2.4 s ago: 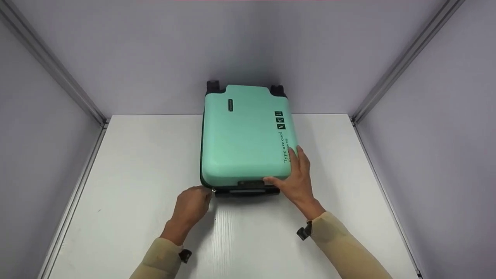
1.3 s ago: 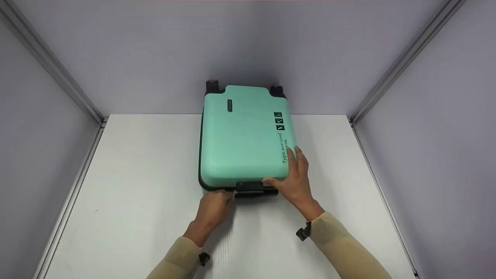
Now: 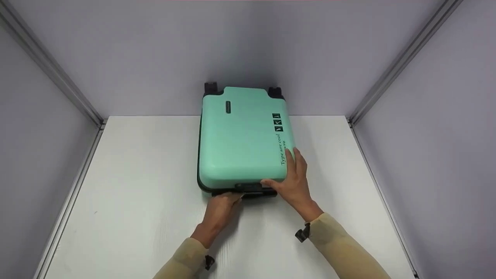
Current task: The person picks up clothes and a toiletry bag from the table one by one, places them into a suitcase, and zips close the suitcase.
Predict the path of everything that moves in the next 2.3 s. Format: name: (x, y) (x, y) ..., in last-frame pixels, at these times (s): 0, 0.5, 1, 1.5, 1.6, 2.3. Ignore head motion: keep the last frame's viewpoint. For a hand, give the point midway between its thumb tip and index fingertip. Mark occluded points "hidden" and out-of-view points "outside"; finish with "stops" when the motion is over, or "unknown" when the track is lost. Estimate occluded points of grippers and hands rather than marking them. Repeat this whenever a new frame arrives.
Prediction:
left hand: (241, 197) (250, 197) (251, 197) (259, 197) (259, 197) (223, 182)

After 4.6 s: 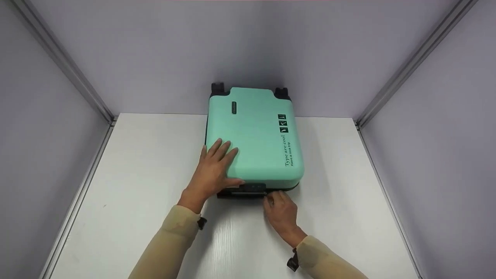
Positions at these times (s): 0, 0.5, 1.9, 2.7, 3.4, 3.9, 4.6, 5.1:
right hand: (266, 199) (268, 199) (286, 199) (284, 201) (294, 195) (291, 197) (300, 189) (299, 191)

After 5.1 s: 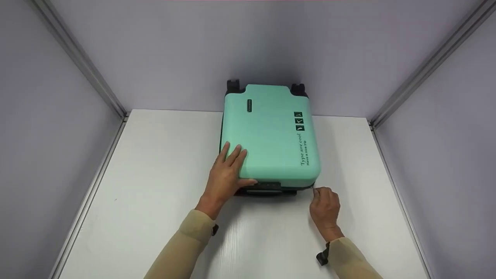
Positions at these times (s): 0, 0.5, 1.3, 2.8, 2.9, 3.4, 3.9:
left hand: (249, 166) (249, 165) (248, 166) (246, 166) (246, 166) (237, 157) (235, 156)
right hand: (315, 191) (315, 195) (320, 172) (321, 168) (321, 168) (323, 155) (315, 153)

